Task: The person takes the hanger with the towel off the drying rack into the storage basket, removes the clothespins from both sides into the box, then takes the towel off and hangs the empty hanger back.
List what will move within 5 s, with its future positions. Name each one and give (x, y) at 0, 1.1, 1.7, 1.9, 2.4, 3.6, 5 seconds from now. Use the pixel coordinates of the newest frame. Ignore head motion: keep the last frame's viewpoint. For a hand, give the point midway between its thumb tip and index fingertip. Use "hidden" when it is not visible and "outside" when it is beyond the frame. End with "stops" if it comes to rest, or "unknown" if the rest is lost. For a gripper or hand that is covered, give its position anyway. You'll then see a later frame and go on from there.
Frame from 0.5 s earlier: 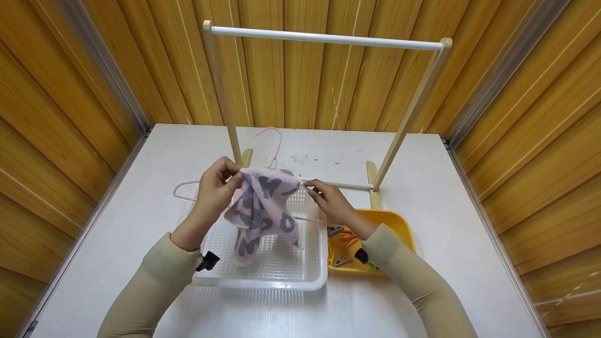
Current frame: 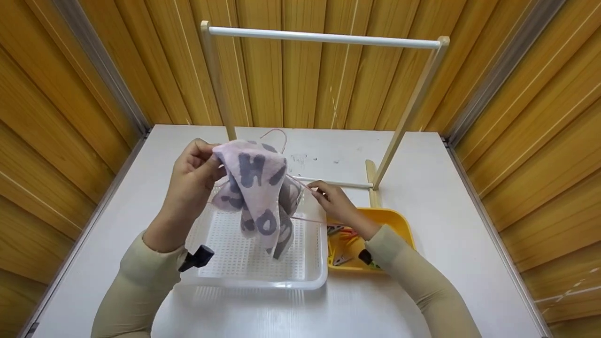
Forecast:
pink towel with gray letters: (257, 194) (247, 216) (253, 228) (256, 232) (264, 240) stops
pink wire hanger: (292, 180) (306, 170) (309, 169) (307, 168) (306, 171) (347, 137) (403, 98)
left hand: (226, 157) (225, 184) (243, 197) (250, 200) (265, 223) (277, 221) (263, 225)
right hand: (314, 194) (346, 186) (350, 186) (349, 185) (347, 187) (392, 165) (435, 132)

